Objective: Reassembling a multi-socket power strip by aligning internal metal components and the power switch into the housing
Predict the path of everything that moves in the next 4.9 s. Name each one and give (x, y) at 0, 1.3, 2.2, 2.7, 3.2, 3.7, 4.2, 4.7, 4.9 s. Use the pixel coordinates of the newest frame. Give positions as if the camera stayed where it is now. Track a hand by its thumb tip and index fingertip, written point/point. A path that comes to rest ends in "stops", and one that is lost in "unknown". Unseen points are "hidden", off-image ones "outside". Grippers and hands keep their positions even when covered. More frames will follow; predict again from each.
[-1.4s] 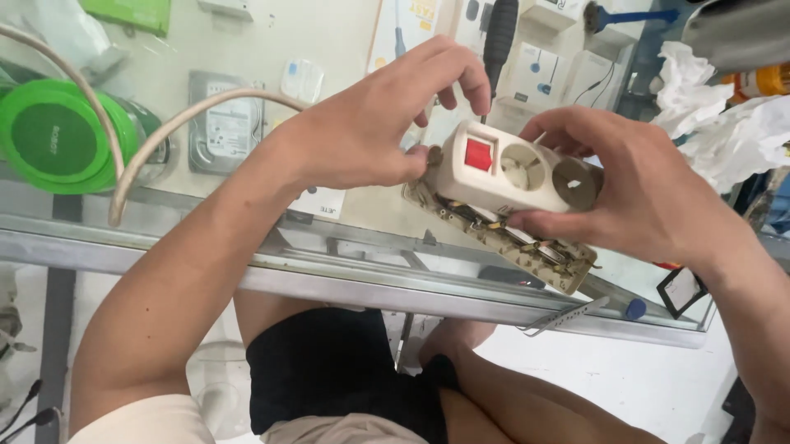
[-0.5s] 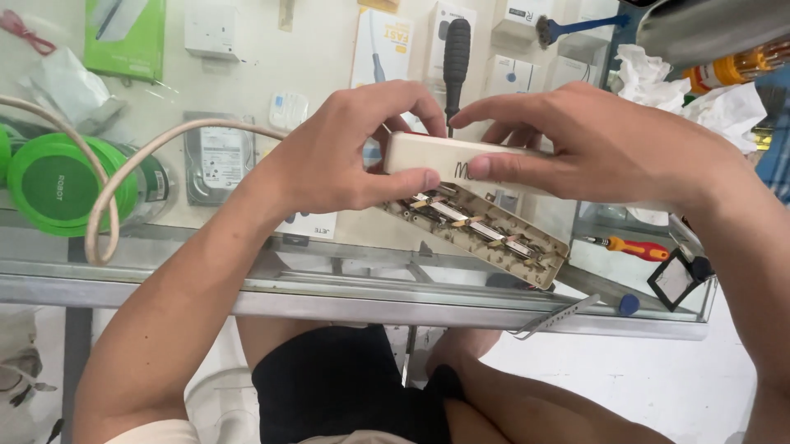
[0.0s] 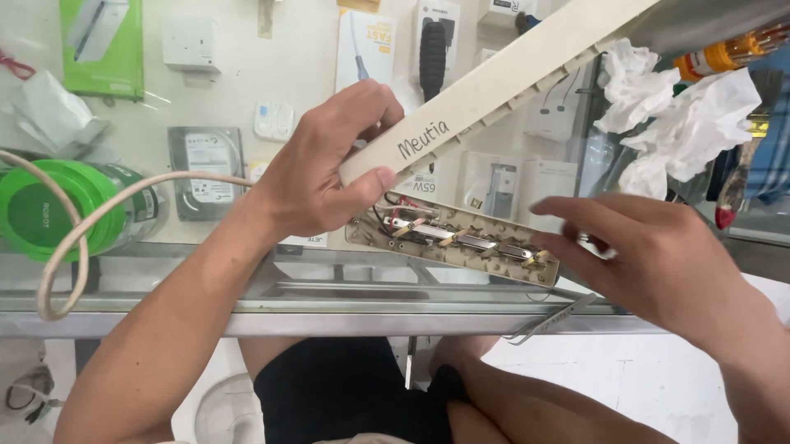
cream power strip cover: (500, 84) (525, 81) (511, 87) (500, 83) (491, 83) (491, 94) (483, 113) (455, 141) (446, 146)
small brass contact clip: hidden (501, 217) (508, 204) (506, 208) (500, 203) (496, 209) (493, 199) hidden hidden
left hand: (388, 172)/(388, 148) (397, 184)/(387, 161) (397, 178)/(383, 160) (395, 177)/(386, 155) (393, 176)/(391, 150) (398, 173)/(392, 148) (392, 186)/(398, 155) (385, 208)/(392, 164) (382, 211)/(387, 167)
right hand: (540, 250)/(543, 218) (510, 228)/(495, 212) (515, 217)/(503, 200) (513, 213)/(507, 205) (510, 212)/(509, 203) (508, 218)/(502, 203) (500, 205)/(502, 200) (487, 232)/(515, 221) (462, 252)/(460, 232)

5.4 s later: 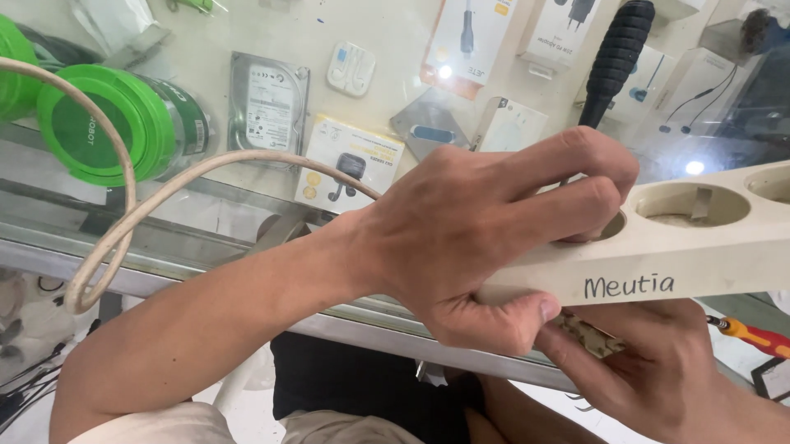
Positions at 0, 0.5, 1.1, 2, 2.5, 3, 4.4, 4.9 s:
cream power strip cover: (679, 241) (674, 220) (676, 205) (658, 165) (649, 141) (676, 182) (702, 223) (702, 223)
left hand: (541, 295)/(570, 227) (543, 279)/(565, 217) (543, 273)/(555, 209) (546, 232)/(571, 170) (556, 211)/(552, 165) (553, 233)/(554, 176) (338, 372)/(292, 372) unknown
right hand: (538, 323)/(562, 339) (548, 306)/(600, 327) (542, 296)/(551, 282) (563, 275)/(560, 266) (624, 294)/(641, 263) (719, 352)/(771, 334) unknown

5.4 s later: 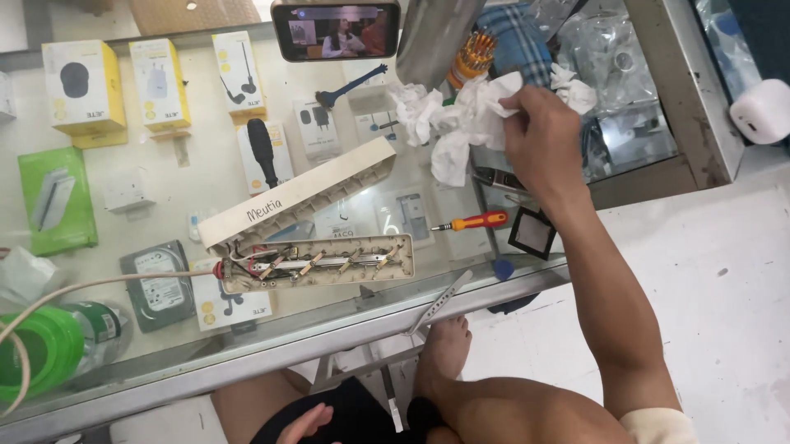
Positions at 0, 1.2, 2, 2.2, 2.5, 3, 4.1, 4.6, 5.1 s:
metal tweezers: (442, 301) (442, 301) (442, 301) (442, 301) (442, 301) (434, 294) (456, 243) (374, 240) (374, 240)
large crumpled white tissue: (475, 123) (481, 125) (495, 131) stops
left hand: (346, 439)/(326, 400) (312, 151)/(292, 122) (151, 136)/(144, 131) (164, 146)/(160, 138) (167, 147)/(166, 139) (160, 149)/(162, 143) (186, 150)/(192, 138) (187, 151)/(174, 131) (175, 149)/(164, 130)
right hand: (513, 114)/(512, 114) (493, 162)/(509, 121) (505, 244)/(512, 235) (535, 228)/(548, 222) (470, 278)/(466, 272) (449, 275)/(446, 267) (467, 247)/(471, 231) (372, 139)/(364, 138) (261, 145)/(240, 138)

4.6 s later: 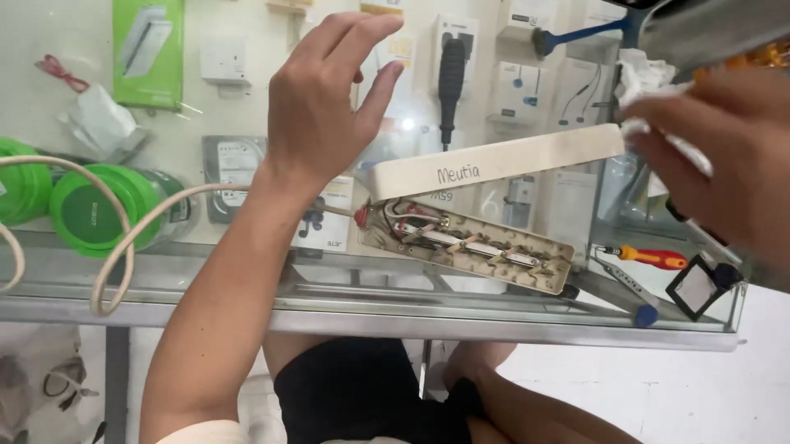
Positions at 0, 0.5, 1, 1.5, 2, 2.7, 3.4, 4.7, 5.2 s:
cream power strip cover: (497, 163) (497, 163) (497, 163) (496, 166) (497, 170) (492, 172) (493, 171) (484, 170) (483, 172)
black-handled screwdriver: (449, 89) (446, 88) (586, 125) (548, 209) (515, 208) (517, 202) (516, 207) (500, 215) (489, 222)
left hand: (390, 59)/(396, 28) (381, 53)/(389, 23) (410, 70)/(405, 47) (427, 194)/(458, 153) (419, 179)/(448, 152) (417, 180)/(449, 151) (423, 181)/(450, 148) (415, 182)/(438, 152) (417, 184)/(436, 155)
right hand: (630, 130)/(619, 125) (464, 79)/(442, 60) (617, 153)/(597, 88) (578, 242)/(536, 190) (545, 225)/(507, 195) (537, 226)/(502, 191) (538, 228)/(499, 198) (516, 230)/(484, 211) (484, 236)/(487, 205)

